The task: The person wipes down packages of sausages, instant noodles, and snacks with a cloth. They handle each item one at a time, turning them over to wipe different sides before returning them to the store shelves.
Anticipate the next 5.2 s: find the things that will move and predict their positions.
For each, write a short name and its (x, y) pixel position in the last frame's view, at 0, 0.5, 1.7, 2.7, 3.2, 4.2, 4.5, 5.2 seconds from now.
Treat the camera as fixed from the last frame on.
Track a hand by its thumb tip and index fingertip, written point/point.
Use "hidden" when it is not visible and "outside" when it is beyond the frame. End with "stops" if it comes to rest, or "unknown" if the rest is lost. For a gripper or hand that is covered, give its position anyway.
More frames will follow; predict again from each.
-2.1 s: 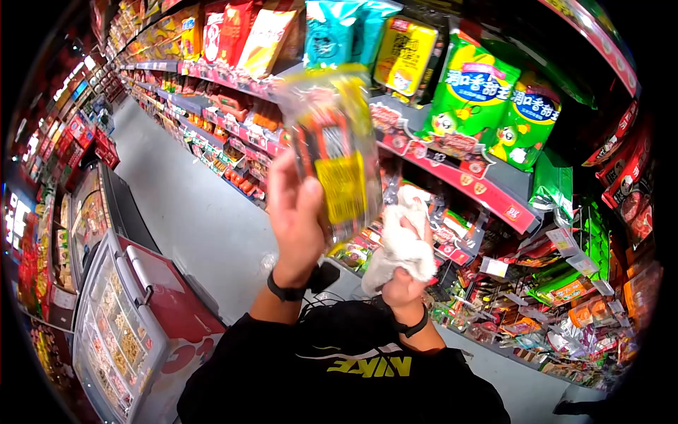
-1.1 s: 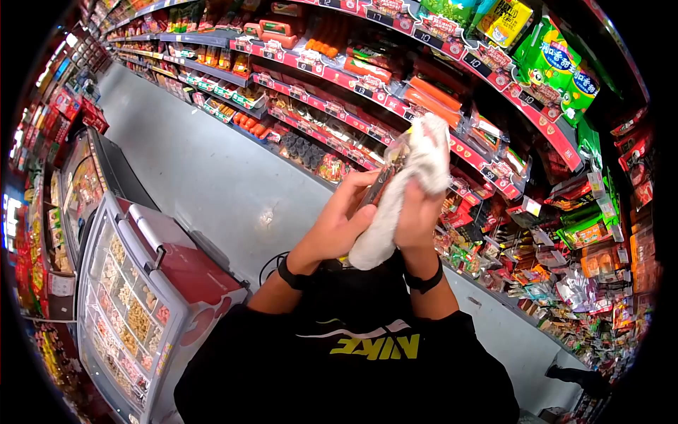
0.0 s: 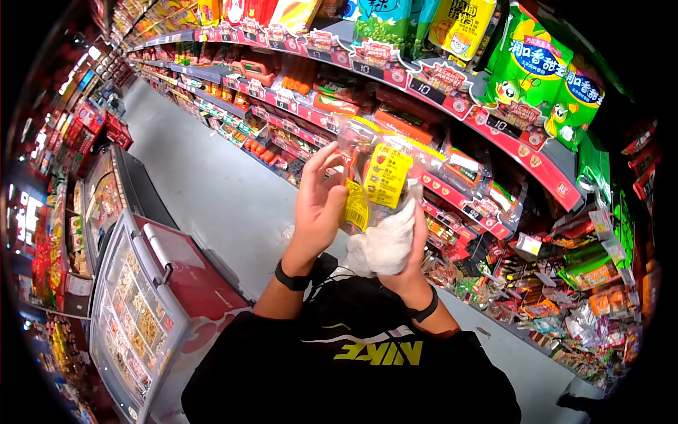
yellow and clear sausage pack: (379, 182) (434, 170) (417, 184) (437, 187) (477, 164) (559, 40) (536, 24) (536, 37)
white cloth: (383, 242) (426, 220) (423, 235) (430, 244) (468, 222) (481, 216) (474, 217) (479, 227)
left hand: (342, 182)/(335, 146) (397, 190)/(407, 163) (366, 195)/(403, 171) (379, 187)/(400, 160) (480, 205)/(408, 138) (532, 37)/outside (506, 30)/outside (507, 40)/(497, 31)
right hand: (359, 242)/(407, 191) (409, 229)/(424, 182) (417, 238)/(412, 202) (437, 244)/(426, 205) (457, 215)/(472, 184) (472, 205)/(484, 187) (463, 209)/(481, 184) (469, 222)/(488, 196)

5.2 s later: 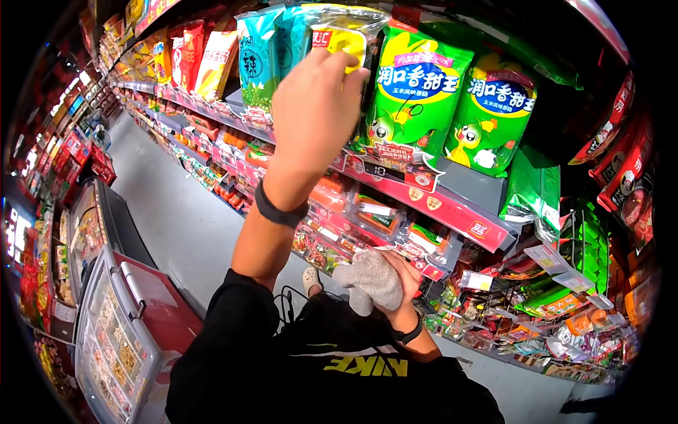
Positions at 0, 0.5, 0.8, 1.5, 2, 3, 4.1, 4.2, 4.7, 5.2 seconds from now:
yellow and clear sausage pack: (341, 64) (310, 89) stops
white cloth: (370, 280) (384, 294) (380, 297) (379, 292) (405, 296) (359, 298) (170, 326) (162, 340) (183, 360) (196, 343)
green corn sausage bag: (415, 93) (415, 93) (415, 93) (429, 79) (401, 62) (272, 264) (214, 337) (206, 350) (197, 321) (210, 325)
left hand: (364, 71)/(352, 65) (401, 76)/(372, 72) (411, 78)/(379, 68) (448, 102)/(417, 35) (394, 30)/(335, 5) (222, 279)/(252, 253) (198, 360)/(191, 316) (194, 361)/(183, 314) (157, 350)/(174, 308) (169, 349)/(195, 314)
right hand: (360, 275)/(378, 247) (374, 289)/(394, 264) (371, 290)/(390, 266) (372, 283)/(389, 259) (398, 287)/(414, 267) (359, 315)/(369, 278) (169, 332)/(157, 303) (163, 347)/(150, 323) (185, 369)/(170, 359) (191, 346)/(181, 323)

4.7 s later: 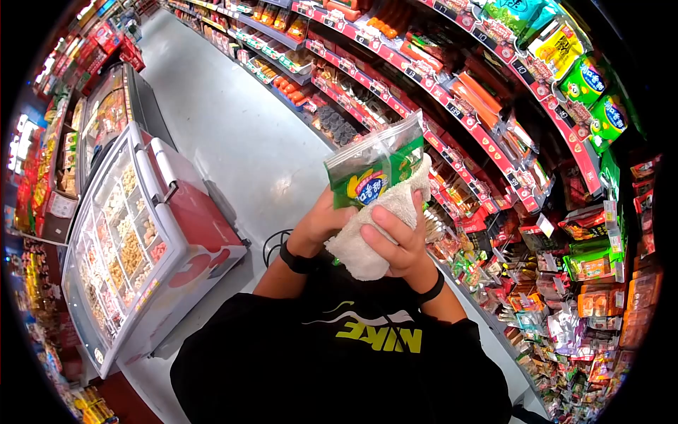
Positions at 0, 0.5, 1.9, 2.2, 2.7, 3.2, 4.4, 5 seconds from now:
white cloth: (379, 228) (446, 194) (553, 237) (539, 250) (544, 244) (570, 223) (548, 239) (542, 251)
green corn sausage bag: (373, 182) (398, 190) (539, 216) (529, 217) (546, 208) (542, 223) (551, 200) (569, 207)
left hand: (360, 207)/(372, 154) (396, 204)/(408, 165) (546, 238)/(537, 186) (541, 244)/(527, 207) (548, 237)/(538, 207) (541, 245)/(544, 213) (551, 220)/(542, 190) (567, 248)/(567, 202)
right hand: (361, 246)/(359, 228) (414, 203)/(440, 164) (547, 242)/(549, 211) (533, 245)/(547, 224) (528, 249)/(555, 224) (557, 233)/(572, 205) (529, 251)/(559, 222) (535, 248)/(550, 221)

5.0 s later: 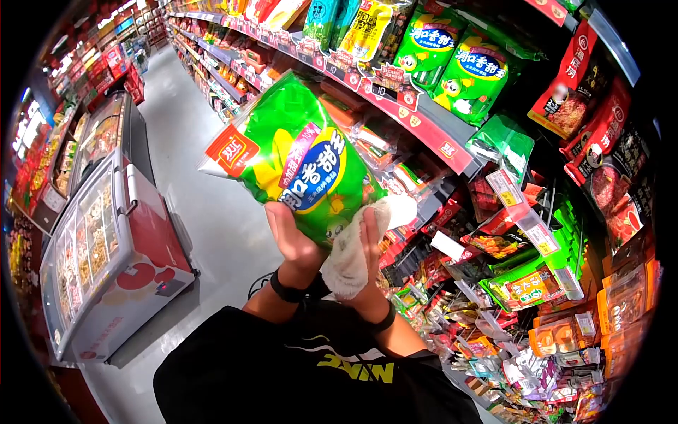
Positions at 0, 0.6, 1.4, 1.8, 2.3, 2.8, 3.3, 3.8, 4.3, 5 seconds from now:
white cloth: (356, 249) (410, 224) (386, 226) (409, 194) (457, 141) (452, 110) (430, 84) (453, 97) (461, 99) (460, 211)
green corn sausage bag: (302, 164) (387, 205) (361, 160) (440, 110) (484, 58) (460, 41) (413, 38) (424, 36) stops
left hand: (266, 202)/(296, 159) (370, 241)/(373, 190) (319, 165)/(340, 143) (355, 95)/(350, 58) (345, 102)/(350, 112) (329, 84)/(337, 99) (342, 90)/(346, 99) (360, 104)/(367, 112) (416, 73)/(430, 62) (517, 61)/(511, 37)
right hand: (339, 244)/(364, 210) (372, 225)/(426, 188) (367, 233)/(374, 192) (409, 179)/(437, 158) (471, 123)/(486, 119) (456, 89)/(484, 81) (424, 83)/(428, 80) (451, 93)/(466, 82) (467, 96)/(481, 78) (454, 205)/(473, 189)

